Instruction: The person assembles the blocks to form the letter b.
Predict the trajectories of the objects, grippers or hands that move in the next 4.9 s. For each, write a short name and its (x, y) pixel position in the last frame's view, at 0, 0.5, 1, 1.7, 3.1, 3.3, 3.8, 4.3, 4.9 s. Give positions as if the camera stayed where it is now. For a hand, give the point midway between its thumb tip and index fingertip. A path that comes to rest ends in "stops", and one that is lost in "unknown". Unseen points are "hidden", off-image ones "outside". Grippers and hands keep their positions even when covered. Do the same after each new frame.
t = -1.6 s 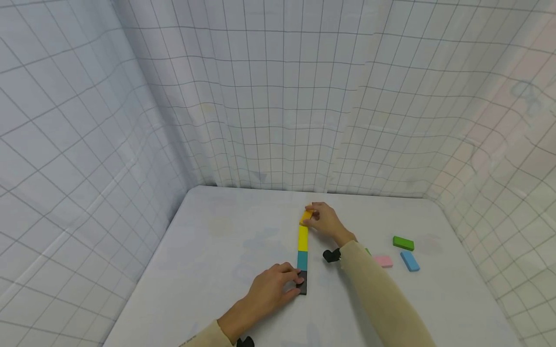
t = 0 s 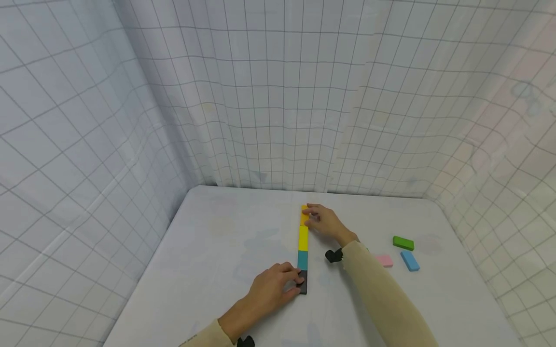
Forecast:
right hand: (295, 217) (295, 217) (294, 217) (294, 218) (304, 223) (307, 226) (320, 234) (333, 241) (337, 245)

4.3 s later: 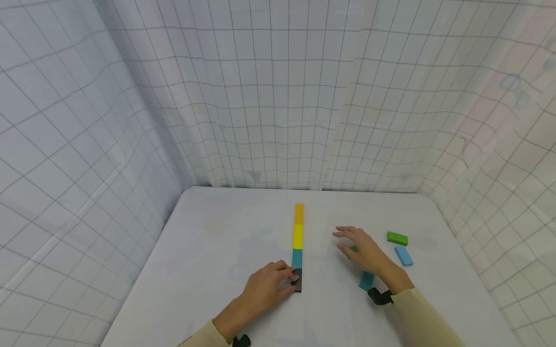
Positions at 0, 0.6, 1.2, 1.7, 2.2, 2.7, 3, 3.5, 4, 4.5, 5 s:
right hand: (327, 239) (331, 242) (336, 244) (342, 248) stops

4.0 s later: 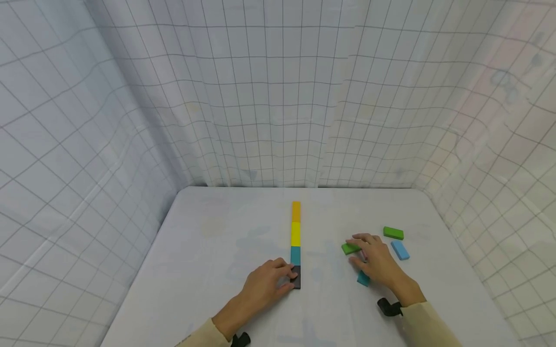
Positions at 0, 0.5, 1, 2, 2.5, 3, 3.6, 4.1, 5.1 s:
green block: (351, 248) (351, 248) (351, 248) (351, 249) (349, 248) (347, 247) (346, 247) (346, 247) (331, 243)
right hand: (340, 250) (339, 249) (339, 249) (338, 249) (336, 249) (336, 249) (334, 248) (335, 249) (318, 244)

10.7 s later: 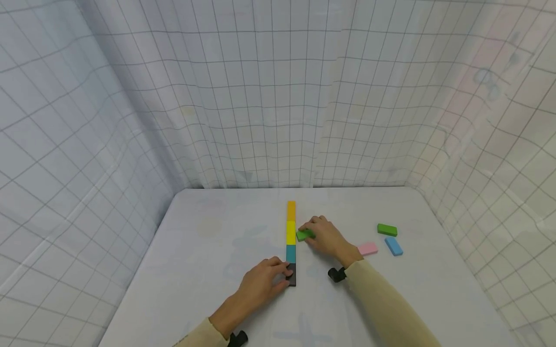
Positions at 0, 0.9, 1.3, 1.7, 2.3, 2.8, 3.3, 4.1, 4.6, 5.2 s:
right hand: (294, 236) (293, 235) (299, 235) (310, 238) (323, 244) (335, 250) (338, 251) (343, 263) (344, 274) (344, 274)

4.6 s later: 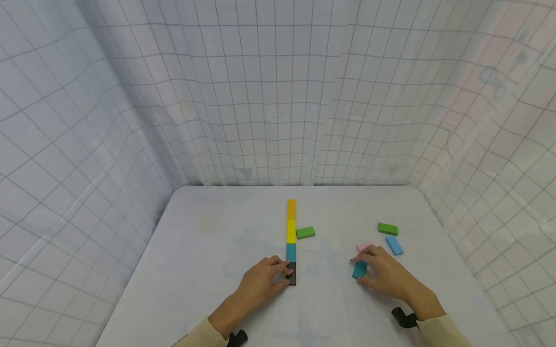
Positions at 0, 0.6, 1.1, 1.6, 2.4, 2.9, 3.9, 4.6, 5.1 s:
teal block: (360, 269) (359, 270) (353, 268) (344, 261) (329, 253) (327, 250) (328, 248) (324, 245) (323, 243)
right hand: (344, 273) (344, 273) (340, 270) (329, 263) (316, 255) (315, 252) (315, 250) (312, 247) (312, 247)

